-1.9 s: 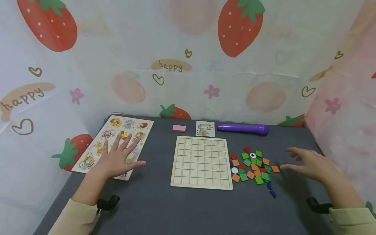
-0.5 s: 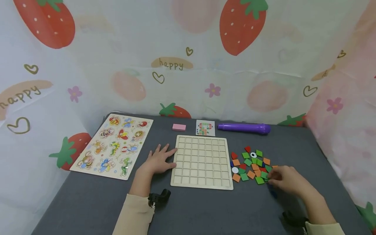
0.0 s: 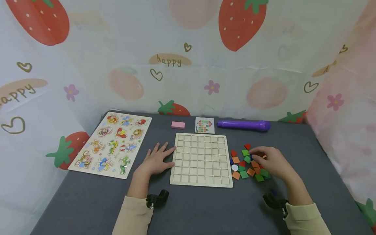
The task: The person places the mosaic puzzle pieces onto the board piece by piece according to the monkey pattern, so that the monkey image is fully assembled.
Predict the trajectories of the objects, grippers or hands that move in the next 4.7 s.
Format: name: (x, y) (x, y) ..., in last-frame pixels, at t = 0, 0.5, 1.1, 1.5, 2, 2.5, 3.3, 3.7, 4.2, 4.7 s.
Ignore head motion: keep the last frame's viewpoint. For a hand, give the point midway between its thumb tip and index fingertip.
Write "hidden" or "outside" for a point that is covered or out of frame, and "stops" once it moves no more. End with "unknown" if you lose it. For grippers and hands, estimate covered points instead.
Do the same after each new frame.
blue semicircle tile: hidden (233, 151) (221, 151) stops
orange square tile: (236, 160) (236, 160) (236, 160) (236, 160) (236, 160) (236, 160) (236, 159) (234, 153) (223, 148) (215, 148)
right hand: (244, 152) (228, 147) (216, 146) (216, 147) (218, 146) (229, 151) (230, 157) (230, 151) (219, 145) (211, 145)

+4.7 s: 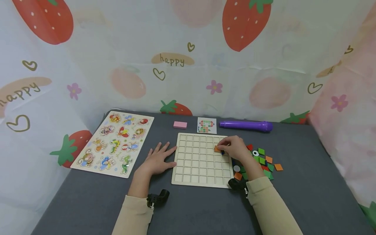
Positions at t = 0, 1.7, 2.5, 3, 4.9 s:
red quarter-circle tile: hidden (236, 152) (237, 147) (228, 143) (216, 145)
right hand: (213, 145) (228, 149) (231, 143) (223, 142) (213, 142)

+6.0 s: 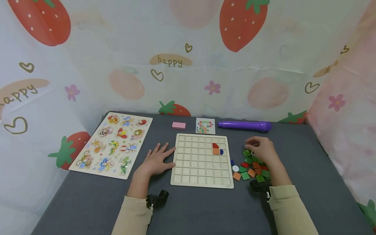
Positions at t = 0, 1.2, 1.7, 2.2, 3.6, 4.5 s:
red quarter-circle tile: (248, 146) (246, 146) (234, 149) (220, 153) (216, 158) (216, 158)
right hand: (239, 142) (239, 144) (229, 145) (217, 150) (214, 152) (240, 153)

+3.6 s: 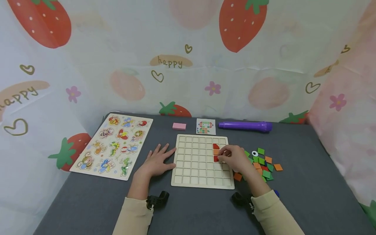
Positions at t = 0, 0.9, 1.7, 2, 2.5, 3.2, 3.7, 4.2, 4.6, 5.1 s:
green square tile: (249, 161) (249, 161) (249, 160) (250, 156) (233, 153) (215, 154) (211, 156) stops
right hand: (215, 153) (241, 154) (244, 158) (242, 154) (229, 150) (213, 151) (208, 152) (206, 154) (206, 154) (220, 152)

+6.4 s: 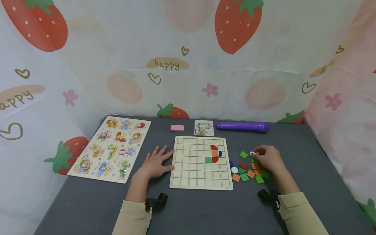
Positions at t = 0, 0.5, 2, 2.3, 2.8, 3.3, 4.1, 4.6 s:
round white eye tile: (253, 154) (250, 151) (211, 153) (209, 152) stops
right hand: (245, 150) (244, 149) (209, 148) (206, 149) (204, 150) (208, 146) (229, 149) (236, 151)

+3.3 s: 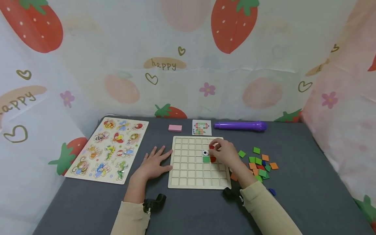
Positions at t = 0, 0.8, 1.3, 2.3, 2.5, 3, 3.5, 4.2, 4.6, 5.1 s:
lime green square tile: (241, 153) (241, 153) (241, 154) (226, 142) (218, 141) (207, 145) stops
right hand: (206, 146) (227, 149) (234, 150) (220, 140) (215, 138) (204, 141) (202, 143) (215, 142) (225, 142) (238, 143)

